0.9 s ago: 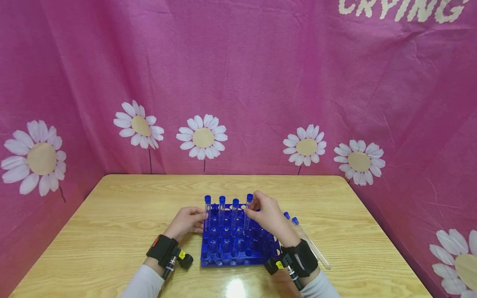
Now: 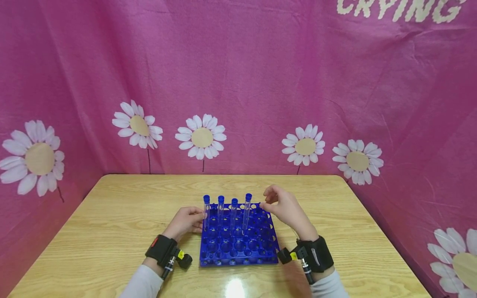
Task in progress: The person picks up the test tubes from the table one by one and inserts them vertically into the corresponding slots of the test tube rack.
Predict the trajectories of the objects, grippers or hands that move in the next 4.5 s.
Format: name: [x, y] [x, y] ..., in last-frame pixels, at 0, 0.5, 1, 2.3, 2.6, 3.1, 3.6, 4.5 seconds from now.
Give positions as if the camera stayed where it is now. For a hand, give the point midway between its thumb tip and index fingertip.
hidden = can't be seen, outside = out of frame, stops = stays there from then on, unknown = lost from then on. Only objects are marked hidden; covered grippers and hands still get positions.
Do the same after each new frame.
clear test tube with blue cap: [290, 223] [290, 223] [287, 217] [292, 223] [290, 220] [285, 208] [276, 201] [260, 212]
right hand: [265, 199] [285, 206] [291, 216] [287, 208] [286, 202] [286, 190] [281, 186] [265, 197]

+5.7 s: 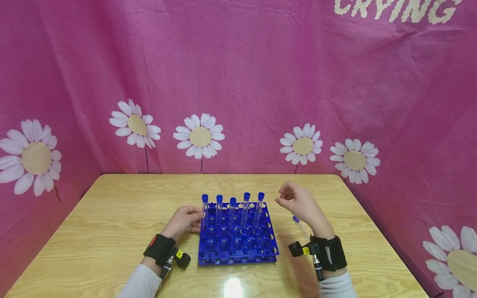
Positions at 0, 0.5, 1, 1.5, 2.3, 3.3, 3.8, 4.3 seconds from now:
clear test tube with blue cap: [305, 234] [305, 234] [305, 234] [296, 221] [296, 214] [286, 207] [276, 206] [270, 212]
right hand: [280, 196] [290, 200] [297, 212] [300, 220] [297, 211] [292, 190] [285, 190] [277, 196]

